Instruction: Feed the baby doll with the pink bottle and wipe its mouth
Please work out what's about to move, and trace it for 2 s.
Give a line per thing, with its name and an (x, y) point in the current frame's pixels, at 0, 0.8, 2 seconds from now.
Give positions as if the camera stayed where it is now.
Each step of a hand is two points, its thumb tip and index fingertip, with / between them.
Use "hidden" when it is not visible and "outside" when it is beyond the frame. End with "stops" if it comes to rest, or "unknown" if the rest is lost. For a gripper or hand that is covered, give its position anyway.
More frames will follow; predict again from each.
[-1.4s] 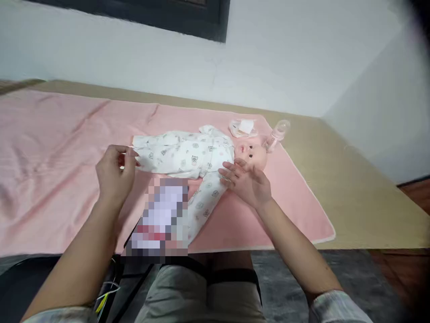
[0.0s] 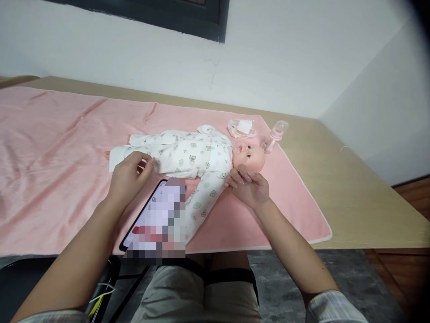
left hand: (152, 161)/(151, 164) (153, 163)/(152, 163) (175, 212)/(152, 184)

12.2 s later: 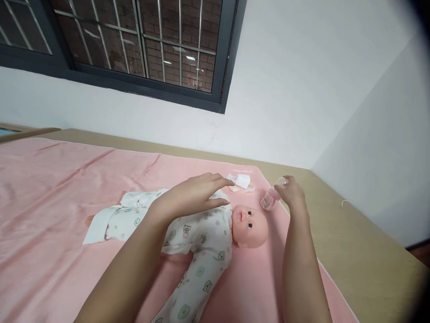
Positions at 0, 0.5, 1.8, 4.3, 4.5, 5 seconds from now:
pink baby bottle: (275, 192) (272, 190) (188, 169) (164, 183) stops
clear bottle cap: (266, 204) (266, 203) (270, 177) (258, 206) stops
left hand: (226, 200)/(235, 186) (222, 200)/(231, 186) (187, 178)/(190, 165) (134, 233)/(163, 193) (132, 237)/(164, 192) (133, 237)/(161, 195)
right hand: (277, 185)/(283, 177) (269, 191)/(278, 174) (260, 178)/(264, 169) (231, 242)/(228, 235) (226, 245)/(224, 233) (226, 257)/(225, 241)

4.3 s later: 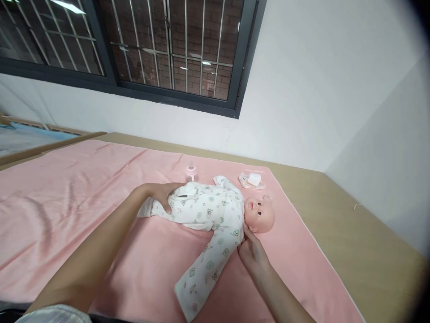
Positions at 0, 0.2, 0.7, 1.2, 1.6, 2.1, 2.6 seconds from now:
clear bottle cap: (267, 198) (267, 198) (267, 198) (267, 198) (267, 198) (267, 198) (258, 192)
baby doll in white pajamas: (212, 207) (211, 207) (212, 209) (210, 215) stops
left hand: (170, 211)/(188, 184) (168, 215)/(189, 184) (170, 214)/(188, 185) (167, 223)/(185, 191) (174, 207)/(182, 183) (192, 163)/(190, 157) (217, 154)/(219, 150)
right hand: (243, 224)/(241, 220) (239, 225)/(238, 218) (240, 232)/(238, 223) (240, 242)/(240, 231) (279, 260)/(284, 254) (292, 199)/(299, 196) (257, 186)/(257, 184)

